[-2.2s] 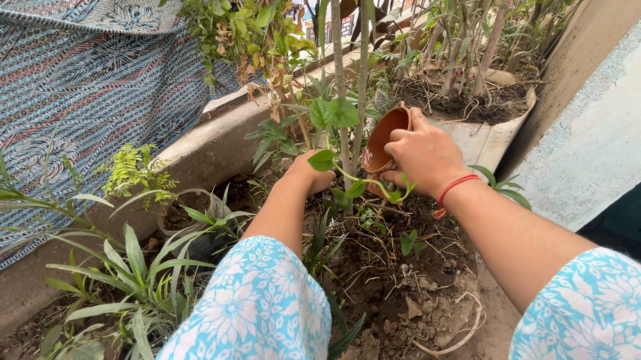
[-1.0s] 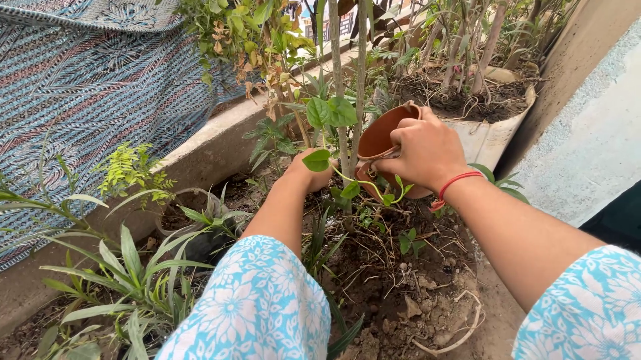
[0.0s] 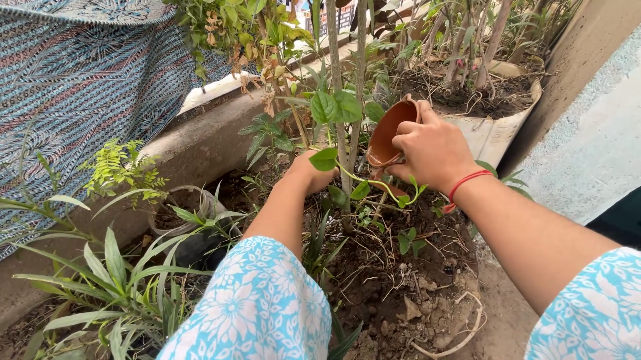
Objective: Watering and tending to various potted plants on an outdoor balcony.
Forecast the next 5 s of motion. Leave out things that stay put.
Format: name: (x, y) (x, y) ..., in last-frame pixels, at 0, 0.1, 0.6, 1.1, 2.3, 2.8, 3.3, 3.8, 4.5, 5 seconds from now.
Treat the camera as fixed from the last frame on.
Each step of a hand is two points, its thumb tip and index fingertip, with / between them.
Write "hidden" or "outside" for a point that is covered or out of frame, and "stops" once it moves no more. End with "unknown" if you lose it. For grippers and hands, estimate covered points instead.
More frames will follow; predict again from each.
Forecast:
brown plastic mug: (400, 142) (399, 140) (406, 145) (405, 141) (402, 157) (396, 157) (393, 159) (396, 162) (406, 161) (428, 166)
left hand: (337, 171)/(330, 164) (338, 172)/(330, 163) (338, 176)/(329, 174) (342, 163)/(330, 164) (347, 141)/(345, 153) (352, 138)/(351, 153) (343, 146)/(346, 156) (343, 149)/(346, 161) (341, 155)/(347, 167) (337, 172)/(336, 176)
right hand: (393, 172)/(403, 151) (393, 169)/(399, 146) (398, 173)/(407, 151) (388, 166)/(406, 145) (386, 156)/(415, 144) (381, 165)/(403, 148) (374, 166)/(404, 97) (388, 185)/(407, 115) (393, 178)/(417, 120) (413, 189)/(442, 118)

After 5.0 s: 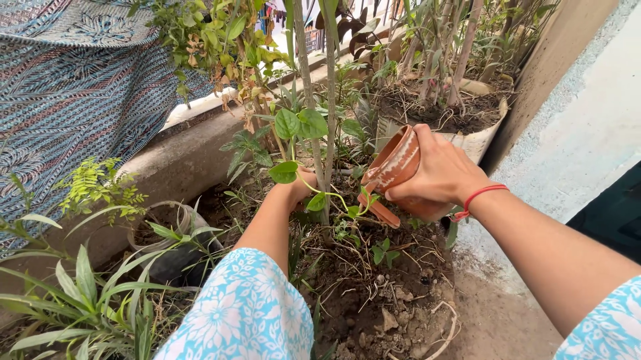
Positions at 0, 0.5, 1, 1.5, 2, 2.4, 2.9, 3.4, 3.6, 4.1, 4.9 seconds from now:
brown plastic mug: (406, 173) (404, 172) (404, 172) (391, 169) (391, 164) (392, 162) (389, 161) (389, 163) (389, 164) stops
right hand: (392, 195)/(418, 128) (388, 192)/(415, 128) (387, 191)/(418, 131) (374, 190)/(403, 125) (372, 183)/(412, 119) (371, 173)/(417, 129) (366, 171)/(415, 131) (365, 174)/(416, 127) (364, 172)/(415, 131) (368, 175)/(420, 133) (369, 170)/(422, 127)

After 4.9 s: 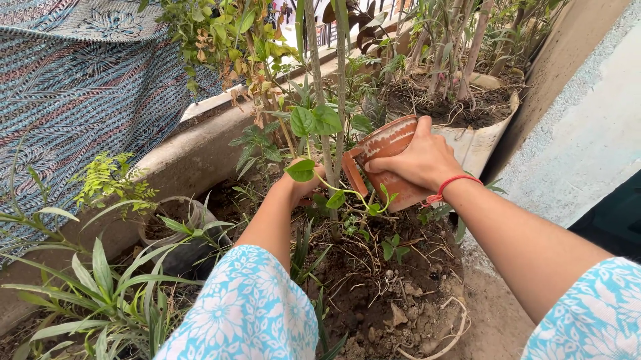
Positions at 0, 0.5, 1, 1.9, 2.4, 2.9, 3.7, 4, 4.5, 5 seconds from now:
brown plastic mug: (396, 163) (395, 163) (389, 153) (369, 151) (364, 152) (356, 153) (356, 155) (357, 155) (348, 150) (350, 147)
left hand: (331, 169)/(323, 178) (333, 172)/(328, 182) (335, 167)/(334, 169) (350, 163)/(346, 149) (351, 157)/(334, 138) (347, 162)/(336, 137) (337, 163)/(327, 141) (337, 164)/(328, 143) (333, 153)/(321, 142) (336, 165)/(323, 143)
right hand: (370, 168)/(423, 124) (370, 167)/(418, 128) (365, 150)/(421, 126) (349, 141)/(402, 121) (353, 133)/(389, 127) (350, 137)/(383, 130) (349, 140)/(380, 141) (353, 141)/(380, 144) (351, 129)/(371, 141) (371, 120)/(378, 139)

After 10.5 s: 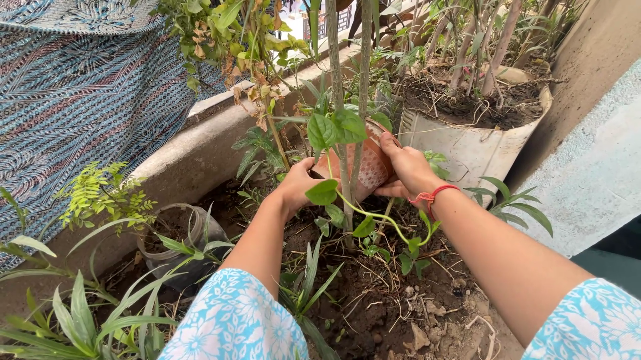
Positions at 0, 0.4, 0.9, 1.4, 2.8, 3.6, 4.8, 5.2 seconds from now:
left hand: (340, 182)/(323, 162) (342, 183)/(329, 165) (338, 183)/(324, 163) (340, 183)/(326, 162) (355, 180)/(340, 151) (356, 185)/(337, 171) (355, 193)/(338, 183) (351, 193)/(338, 182)
right hand: (386, 132)/(383, 152) (386, 133)/(382, 151) (387, 133)/(385, 152) (384, 131)/(384, 149) (363, 129)/(378, 139) (360, 148)/(373, 149) (363, 160)/(374, 155) (358, 154)/(374, 153)

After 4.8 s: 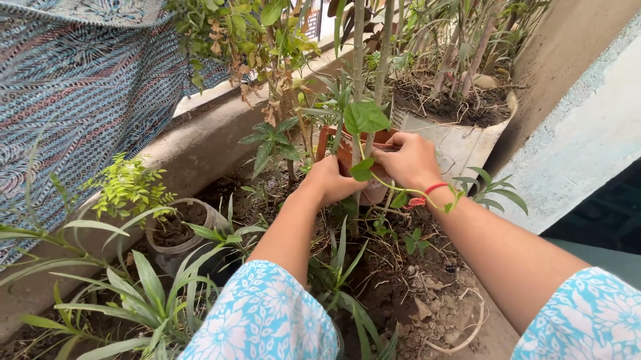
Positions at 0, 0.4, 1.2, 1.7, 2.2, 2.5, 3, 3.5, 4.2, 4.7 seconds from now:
brown plastic mug: (365, 162) (367, 163) (365, 151) (356, 149) (358, 149) (361, 150) (357, 151) (360, 151) (363, 154) (358, 153)
left hand: (367, 186)/(348, 176) (363, 186)/(348, 176) (347, 192)/(338, 148) (346, 196)/(327, 133) (345, 193)/(323, 128) (352, 193)/(324, 131) (341, 194)/(321, 134) (346, 202)/(323, 134) (347, 200)/(326, 140) (342, 197)/(324, 149)
right hand: (375, 154)/(385, 150) (371, 147)/(386, 148) (378, 127)/(387, 144) (382, 121)/(380, 145) (382, 122)/(374, 144) (386, 122)/(376, 144) (380, 125)/(371, 146) (381, 124)/(372, 151) (383, 125)/(373, 150) (377, 125)/(367, 148)

